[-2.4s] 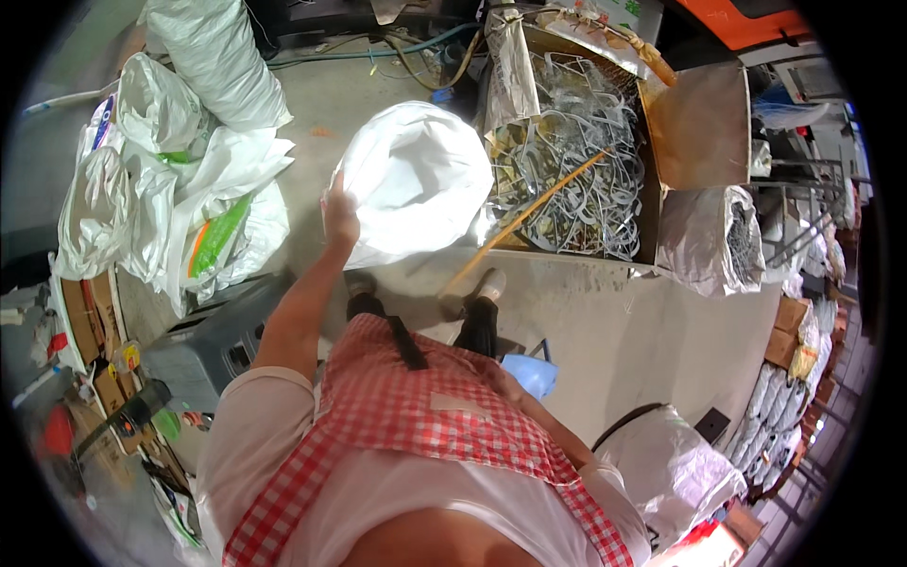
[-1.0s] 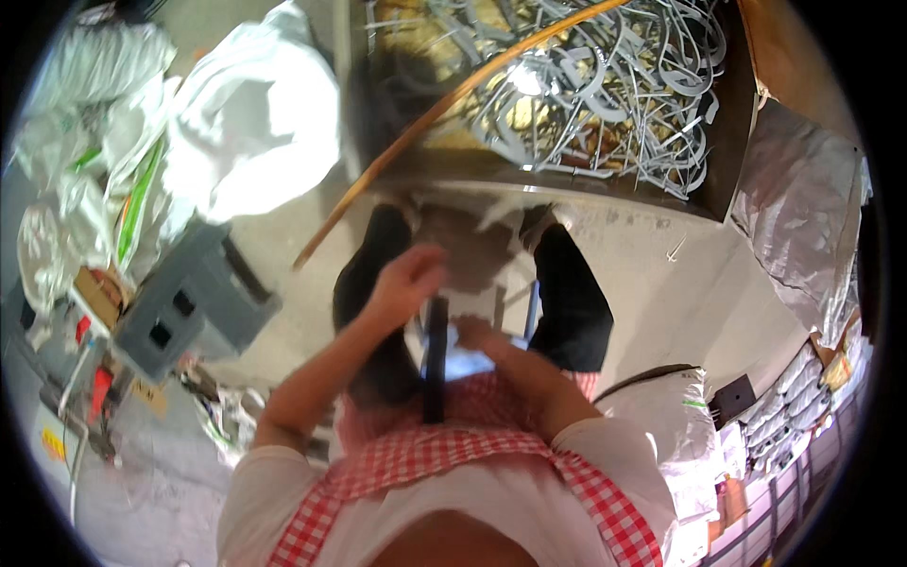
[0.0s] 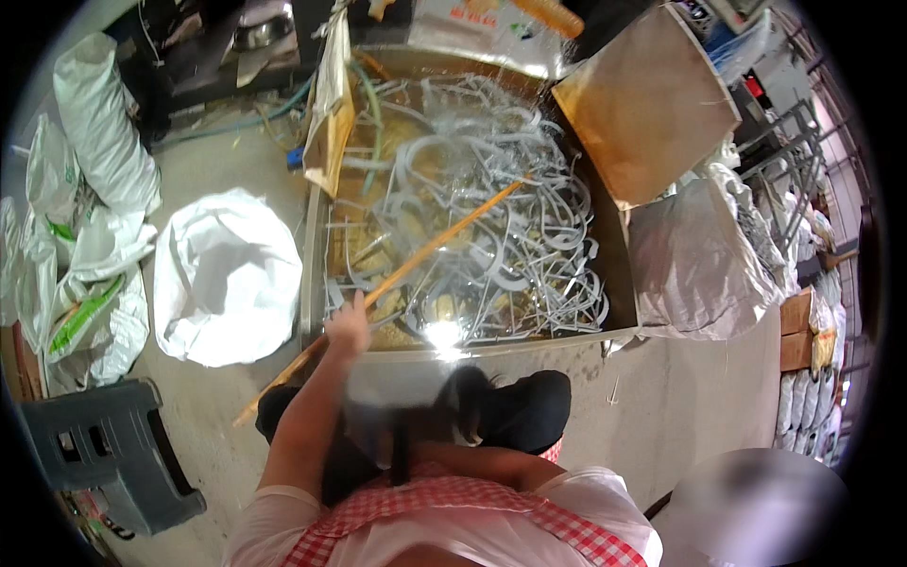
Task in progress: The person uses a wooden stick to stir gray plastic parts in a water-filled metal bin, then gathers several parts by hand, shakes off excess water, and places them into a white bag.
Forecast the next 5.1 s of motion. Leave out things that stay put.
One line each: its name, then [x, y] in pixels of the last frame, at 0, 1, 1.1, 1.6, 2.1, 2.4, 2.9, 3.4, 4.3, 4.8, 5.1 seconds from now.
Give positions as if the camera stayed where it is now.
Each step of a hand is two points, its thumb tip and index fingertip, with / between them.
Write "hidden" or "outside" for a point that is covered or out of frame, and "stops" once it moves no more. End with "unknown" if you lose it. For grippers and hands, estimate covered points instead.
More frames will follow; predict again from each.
long wooden stick: [383, 288] [368, 153] [361, 162] [353, 200] [431, 209] [463, 181] [468, 195] [394, 187] [441, 175] [401, 181] [486, 210]
left hand: [364, 321]/[359, 302] [331, 209]/[335, 183] [328, 210]/[332, 185] [279, 302]/[286, 272] [388, 253]/[381, 241] [409, 246]/[419, 210] [435, 236]/[436, 212] [365, 237]/[361, 220] [412, 232]/[410, 209] [346, 259]/[346, 229] [362, 338]/[369, 297]
right hand: [415, 467]/[413, 459] [442, 373]/[439, 356] [445, 363]/[439, 348] [440, 344]/[435, 327] [465, 334]/[461, 315] [461, 330]/[456, 310] [465, 311]/[461, 296] [459, 321]/[457, 304] [467, 325]/[465, 310] [464, 334]/[464, 321] [465, 356]/[464, 338]

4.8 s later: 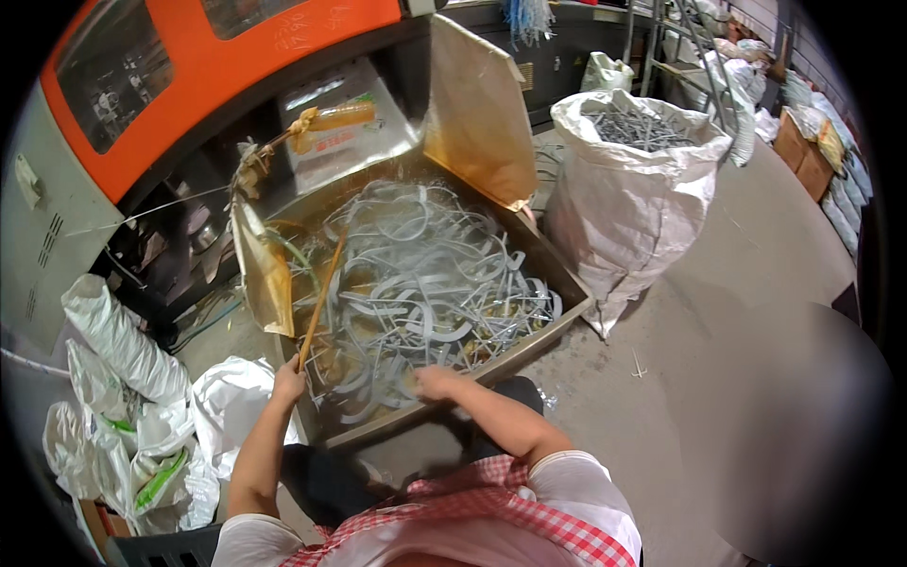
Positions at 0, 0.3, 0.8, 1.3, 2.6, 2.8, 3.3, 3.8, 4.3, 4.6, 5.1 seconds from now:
long wooden stick: [320, 303] [366, 294] [405, 244] [553, 226] [535, 291] stops
bunch of curved gray plastic parts: hidden hidden hidden hidden hidden hidden [329, 401] [327, 351] [316, 349] [310, 362] [329, 389]
left hand: [303, 373]/[297, 354] [314, 418]/[308, 390] [414, 257]/[398, 211] [433, 334]/[428, 300] [300, 357]/[302, 353] [268, 356]/[272, 351] [274, 370]/[275, 365] [317, 355]/[323, 353] [329, 349]/[345, 349] [327, 361]/[328, 359] [352, 380]/[357, 383]
right hand: [414, 392]/[415, 381] [410, 407]/[409, 394] [349, 402]/[367, 372] [546, 323]/[557, 302] [414, 372]/[403, 364] [370, 414]/[349, 385] [369, 417]/[369, 405] [362, 336]/[362, 325] [339, 351]/[326, 349] [347, 328]/[347, 329] [347, 327]/[363, 344]

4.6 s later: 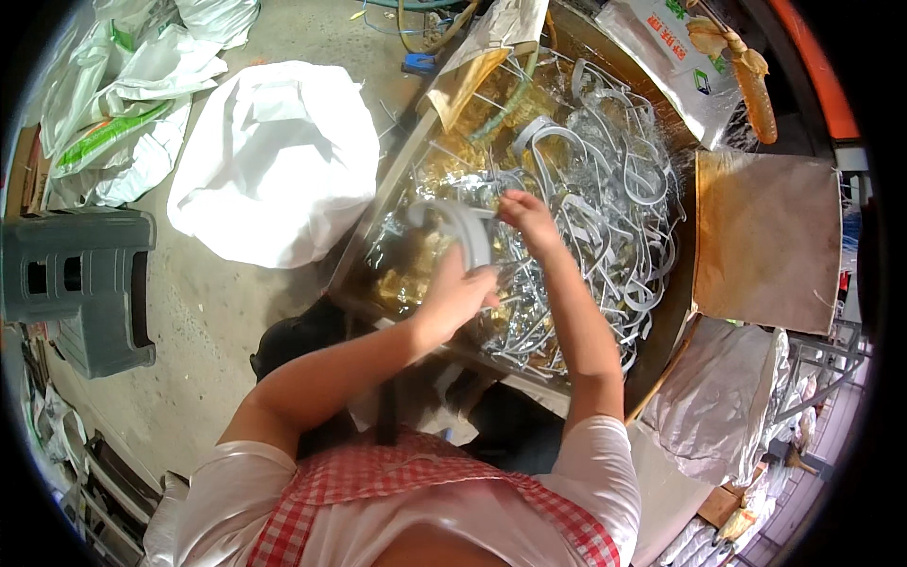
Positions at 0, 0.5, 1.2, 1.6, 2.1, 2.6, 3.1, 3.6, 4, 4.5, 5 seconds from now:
bunch of curved gray plastic parts: [465, 231] [440, 271] [468, 265] [513, 259] [467, 214] [538, 238] [540, 286] [502, 274] [519, 274] [502, 263] [517, 252]
left hand: [494, 269]/[490, 255] [487, 310]/[484, 313] [492, 345]/[486, 325] [509, 337]/[505, 315] [500, 250]/[499, 242] [540, 298]/[521, 279] [565, 345]/[580, 308] [530, 305]/[540, 300] [541, 312]/[552, 297] [528, 264]/[540, 268] [543, 298]/[548, 271]
right hand: [507, 201]/[503, 197] [485, 171]/[470, 193] [543, 146]/[500, 143] [668, 195]/[662, 191] [670, 291]/[662, 278] [572, 345]/[554, 331] [575, 339]/[565, 332] [558, 282]/[563, 272] [580, 310]/[571, 297] [629, 321]/[620, 300] [510, 320]/[561, 278]

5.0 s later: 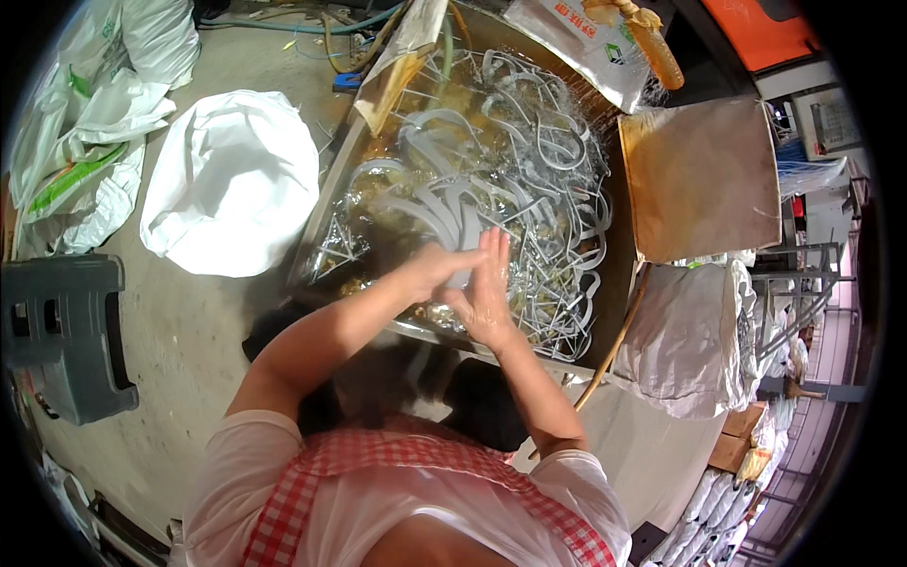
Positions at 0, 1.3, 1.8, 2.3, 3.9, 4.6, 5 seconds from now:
white woven bag with rolled rim: [230, 183] [230, 183] [230, 183] [230, 183] [235, 180] [238, 220] [231, 239]
bunch of curved gray plastic parts: [448, 221] [483, 174] [450, 138] [510, 242] [257, 194] [238, 233] [220, 267]
left hand: [479, 257]/[481, 236] [466, 234]/[452, 181] [427, 202]/[416, 181] [451, 220]/[473, 174] [240, 210]/[234, 211] [232, 260]/[226, 263] [227, 259]/[225, 262]
right hand: [452, 281]/[490, 235] [515, 180]/[511, 174] [537, 214]/[497, 190] [447, 256]/[454, 217] [293, 196]/[289, 161] [313, 216]/[321, 179] [404, 253]/[413, 224]

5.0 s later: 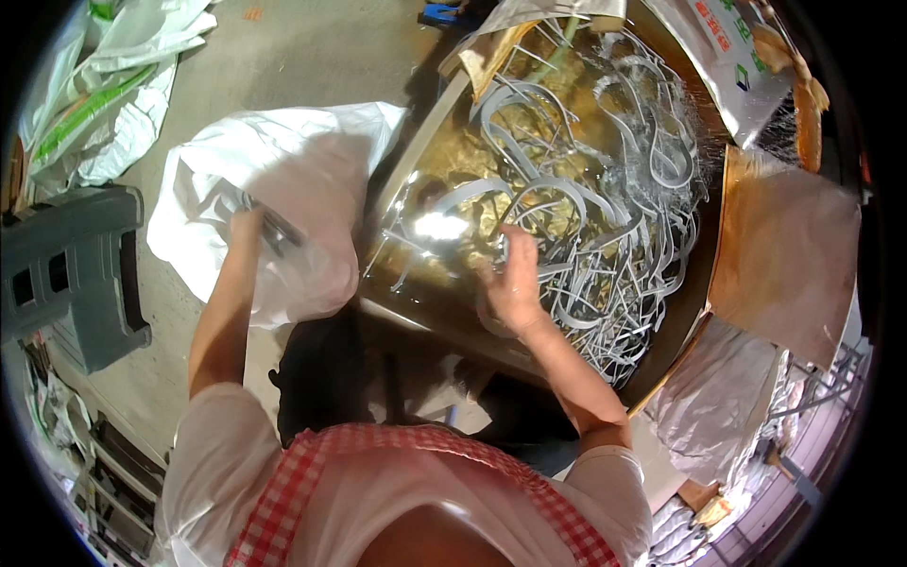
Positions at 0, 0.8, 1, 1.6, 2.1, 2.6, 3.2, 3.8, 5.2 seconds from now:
bunch of curved gray plastic parts: [255, 217] [277, 244] stops
bunch of curved gray plastic parts: hidden [451, 228] [518, 248] [524, 215] [502, 245] [481, 261] [498, 236] [546, 260] [546, 275]
left hand: [265, 204]/[262, 205] [479, 222]/[472, 207] [541, 217]/[536, 224] [550, 259]/[542, 257] [523, 226]/[523, 217] [527, 270]/[518, 266] [546, 273]/[537, 241] [557, 300]/[566, 276] [503, 356]/[540, 301]
right hand: [489, 258]/[509, 226] [511, 239]/[508, 232] [509, 306]/[511, 283] [670, 285]/[668, 289] [589, 223]/[598, 213] [473, 149]/[496, 122] [616, 292]/[614, 271] [672, 274]/[675, 264] [623, 257]/[587, 231]

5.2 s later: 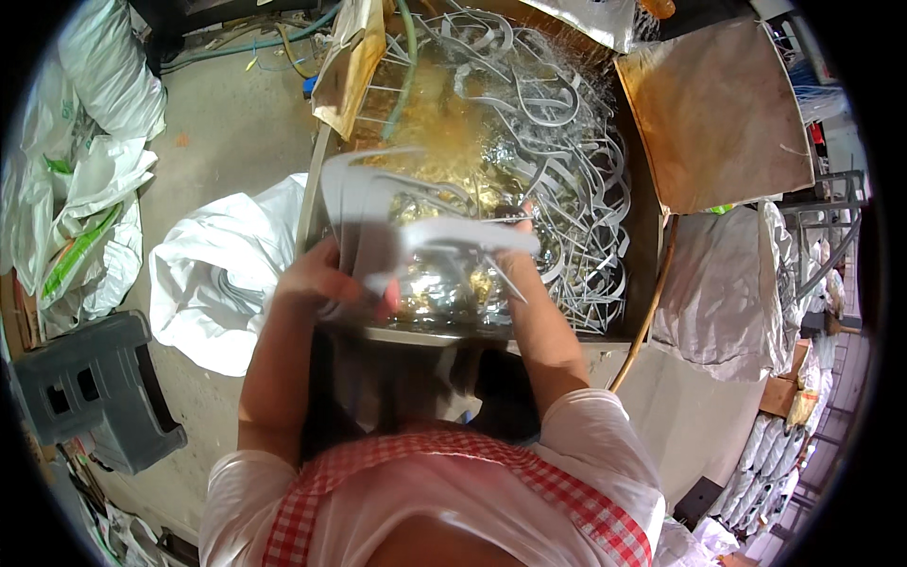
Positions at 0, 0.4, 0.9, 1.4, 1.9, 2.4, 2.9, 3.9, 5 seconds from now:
bunch of curved gray plastic parts: [371, 227] [364, 248] [353, 235] [401, 213] [417, 223] [415, 225] [458, 267] [591, 176] [449, 160]
left hand: [350, 293]/[396, 253] [333, 349]/[394, 296] [376, 262]/[388, 222] [435, 259]/[434, 252] [441, 230]/[458, 217] [428, 245]/[461, 221] [443, 323]/[515, 291] [539, 268]/[516, 251] [405, 212]/[401, 207]
right hand: [529, 201]/[488, 197] [549, 173]/[521, 163] [544, 191]/[530, 174] [622, 156]/[604, 159] [470, 309]/[482, 275] [489, 259]/[490, 231] [462, 219]/[443, 189] [601, 226]/[615, 212] [569, 281]/[498, 213]

